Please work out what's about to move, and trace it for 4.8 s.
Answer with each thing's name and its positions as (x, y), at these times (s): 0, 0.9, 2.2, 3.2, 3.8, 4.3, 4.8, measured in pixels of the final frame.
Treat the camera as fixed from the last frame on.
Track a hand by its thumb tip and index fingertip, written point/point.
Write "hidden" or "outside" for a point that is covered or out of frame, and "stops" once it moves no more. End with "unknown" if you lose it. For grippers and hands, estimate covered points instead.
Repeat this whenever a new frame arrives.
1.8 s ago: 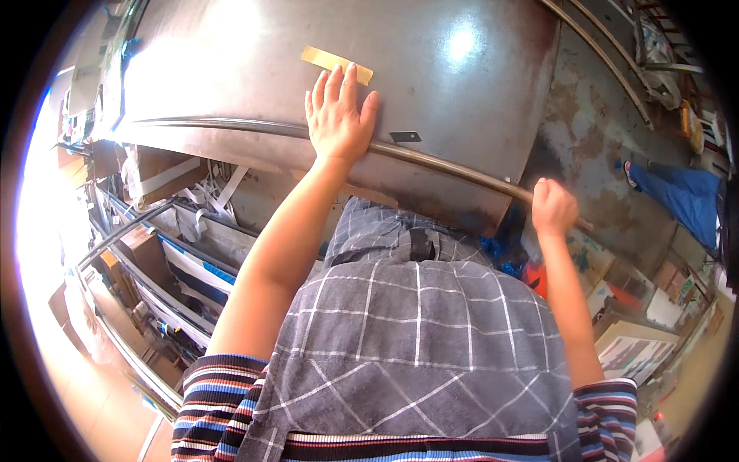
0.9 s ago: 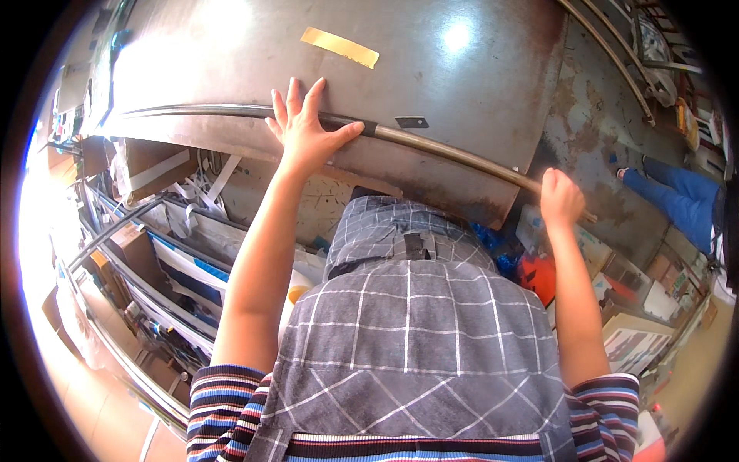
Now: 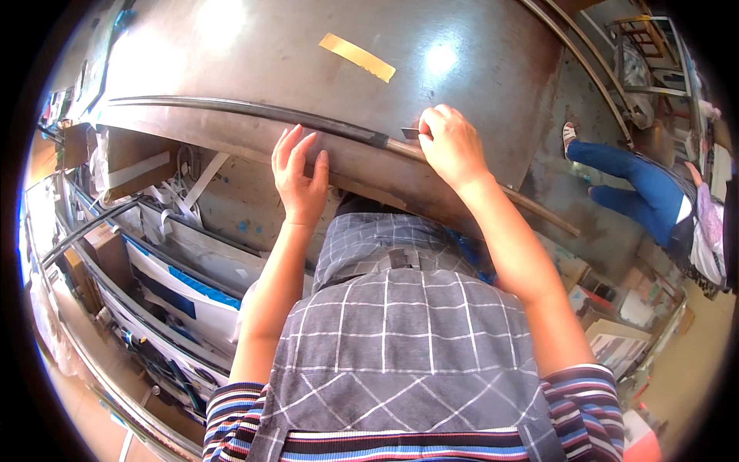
long metal rod with black wrapping: (352, 133) (351, 154) (362, 157) stops
small dark cutter blade: (412, 133) (425, 158) (397, 176) (387, 174) stops
right hand: (425, 134)/(426, 128) (414, 151)/(416, 156) (397, 170)/(398, 180) (395, 176)/(386, 188) (393, 186)/(386, 194) (393, 183)/(382, 187) (392, 181)/(383, 185)

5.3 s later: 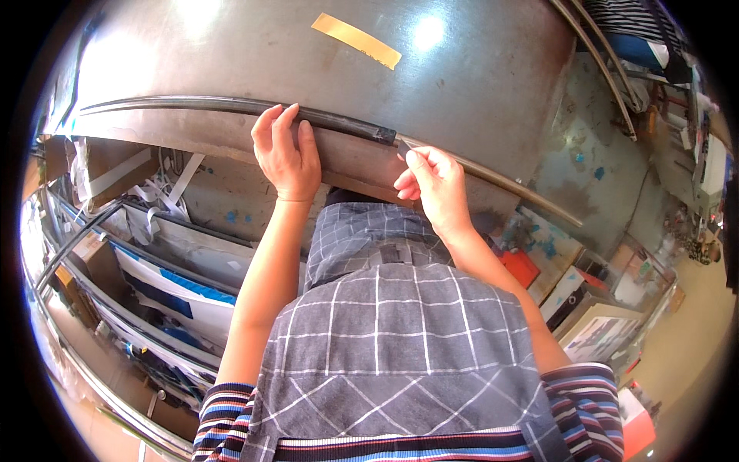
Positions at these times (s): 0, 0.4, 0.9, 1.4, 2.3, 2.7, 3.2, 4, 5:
small dark cutter blade: (408, 147) (399, 136) (391, 130) (393, 134) (393, 157) (391, 136) (394, 138) (390, 138) (384, 140)
right hand: (408, 153)/(398, 160) (406, 139)/(407, 138) (396, 132)/(399, 131) (399, 135)/(401, 134) (401, 148)/(401, 149) (396, 133)/(399, 132) (400, 136)/(403, 135) (402, 133)/(401, 130) (395, 137)/(395, 135)

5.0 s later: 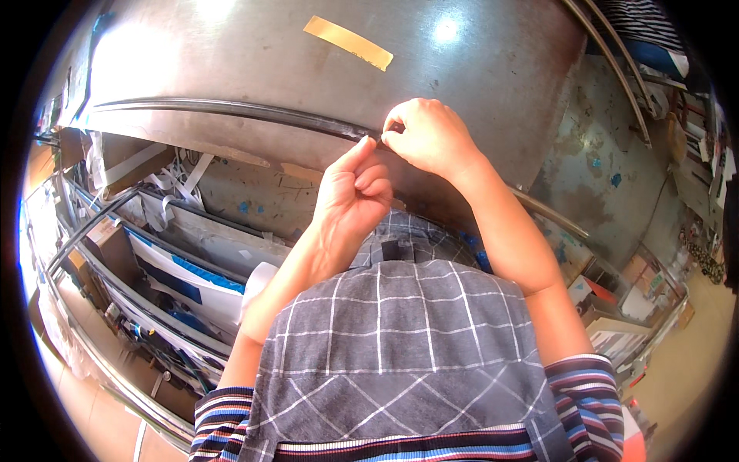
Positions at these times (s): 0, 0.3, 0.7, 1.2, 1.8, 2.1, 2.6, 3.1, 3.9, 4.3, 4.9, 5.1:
small dark cutter blade: (381, 137) (380, 140) (370, 135) (357, 127) (357, 113) (351, 113) (370, 128) (367, 131) (413, 122) (425, 128) (432, 124) (432, 124)
left hand: (363, 136)/(358, 148) (358, 138)/(359, 147) (373, 134)/(375, 139) (334, 136)/(333, 118) (315, 119)/(317, 107) (335, 130)/(331, 113) (335, 111)/(330, 106) (321, 121)/(323, 106) (327, 158)/(330, 122) (327, 73)/(320, 50) (343, 62)/(337, 42) (384, 80)/(363, 44)
right hand: (391, 135)/(393, 133) (390, 136)/(392, 135) (386, 135)/(391, 134) (368, 122)/(371, 128) (365, 109)/(370, 113) (362, 107)/(369, 114) (379, 122)/(384, 123) (379, 126)/(380, 126) (423, 108)/(429, 113) (434, 123)/(453, 96) (534, 171)/(538, 195) (531, 171)/(536, 195)

